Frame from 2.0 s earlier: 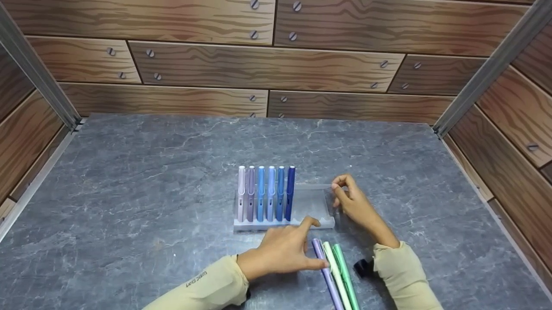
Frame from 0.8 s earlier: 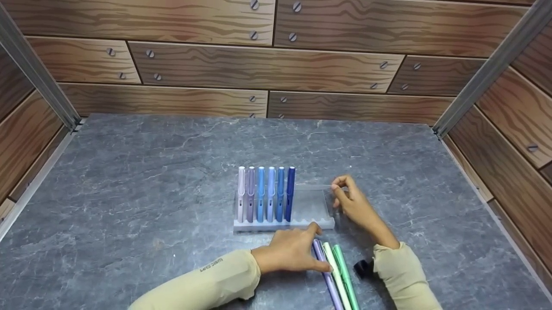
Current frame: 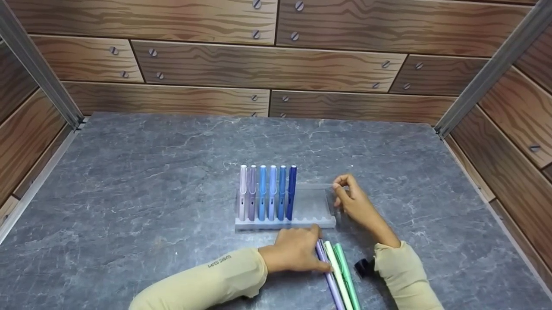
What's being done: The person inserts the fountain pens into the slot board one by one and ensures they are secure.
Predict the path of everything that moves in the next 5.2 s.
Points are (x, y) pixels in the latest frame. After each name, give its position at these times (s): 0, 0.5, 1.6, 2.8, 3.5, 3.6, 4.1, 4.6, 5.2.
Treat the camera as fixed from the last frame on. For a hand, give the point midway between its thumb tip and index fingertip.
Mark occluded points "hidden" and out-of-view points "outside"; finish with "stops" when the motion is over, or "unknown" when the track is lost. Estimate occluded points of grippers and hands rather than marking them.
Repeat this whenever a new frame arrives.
lavender fountain pen: (329, 276) (329, 276) (324, 275) (320, 267) (317, 249) (315, 245) (313, 232) (309, 213) (306, 200)
left hand: (331, 257) (330, 257) (326, 255) (331, 246) (330, 231) (329, 227) (327, 214) (322, 198) (317, 190)

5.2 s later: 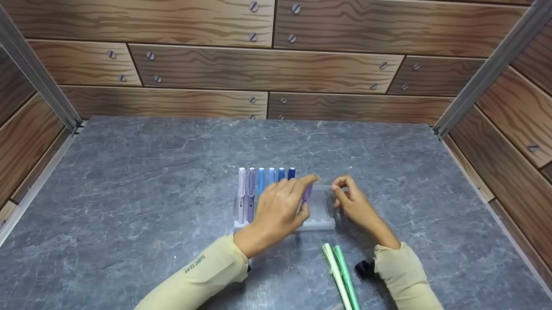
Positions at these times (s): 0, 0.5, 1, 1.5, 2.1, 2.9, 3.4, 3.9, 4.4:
left hand: (315, 192) (315, 189) (315, 190) (313, 193) (311, 190) (317, 202) (330, 228) (338, 241) (338, 254)

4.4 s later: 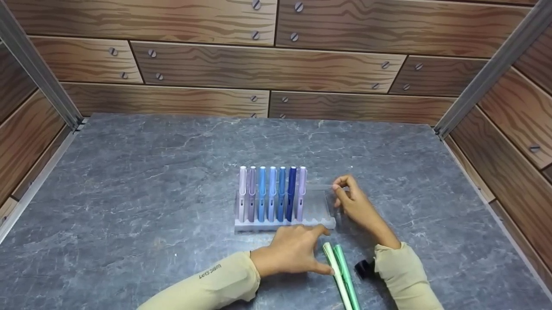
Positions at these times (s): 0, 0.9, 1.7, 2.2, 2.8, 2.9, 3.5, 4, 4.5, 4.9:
pale green fountain pen: (339, 278) (339, 278) (339, 278) (339, 278) (335, 275) (333, 273) (326, 267) (329, 263) (330, 253) (329, 246)
left hand: (339, 253) (335, 257) (334, 261) (334, 262) (332, 259) (332, 256) (334, 245) (337, 242) (340, 234) (340, 229)

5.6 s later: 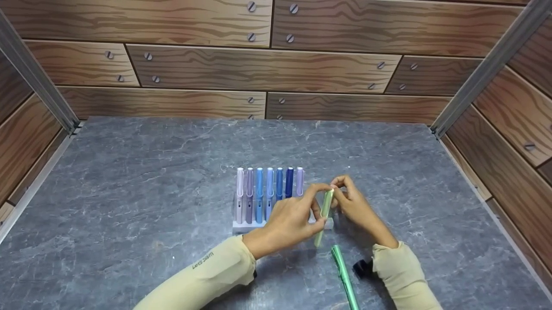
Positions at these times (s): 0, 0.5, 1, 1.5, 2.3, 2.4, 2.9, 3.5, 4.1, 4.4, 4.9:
pale green fountain pen: (324, 218) (319, 204) (314, 199) (313, 199) (312, 201) (312, 201) (310, 198) (310, 198) stops
left hand: (334, 206) (329, 195) (324, 191) (322, 190) (321, 192) (321, 192) (320, 188) (321, 187) (327, 196) (331, 205) (339, 221)

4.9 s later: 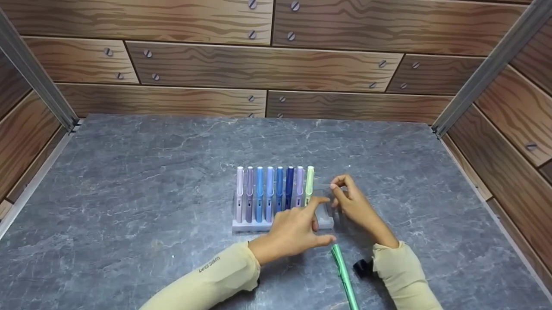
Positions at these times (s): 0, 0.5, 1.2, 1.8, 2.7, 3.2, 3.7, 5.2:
bright green fountain pen: (346, 280) (346, 280) (346, 280) (346, 280) (346, 280) (347, 281) (336, 274) (342, 239)
left hand: (339, 221) (341, 237) (346, 255) (344, 259) (344, 263) (344, 263) (339, 257) (346, 219)

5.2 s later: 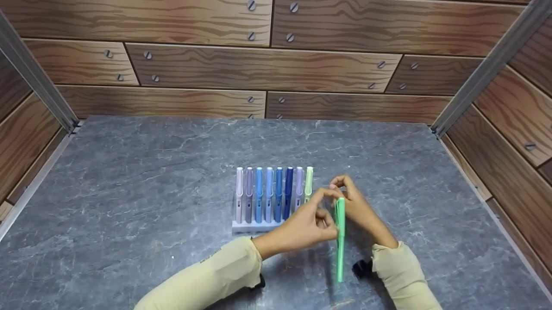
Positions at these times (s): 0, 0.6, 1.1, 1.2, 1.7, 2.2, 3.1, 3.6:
bright green fountain pen: (341, 239) (335, 211) (326, 200) (325, 199) (321, 197) (320, 199) stops
left hand: (346, 219) (343, 197) (336, 190) (335, 189) (331, 188) (330, 189) (328, 189) (328, 186)

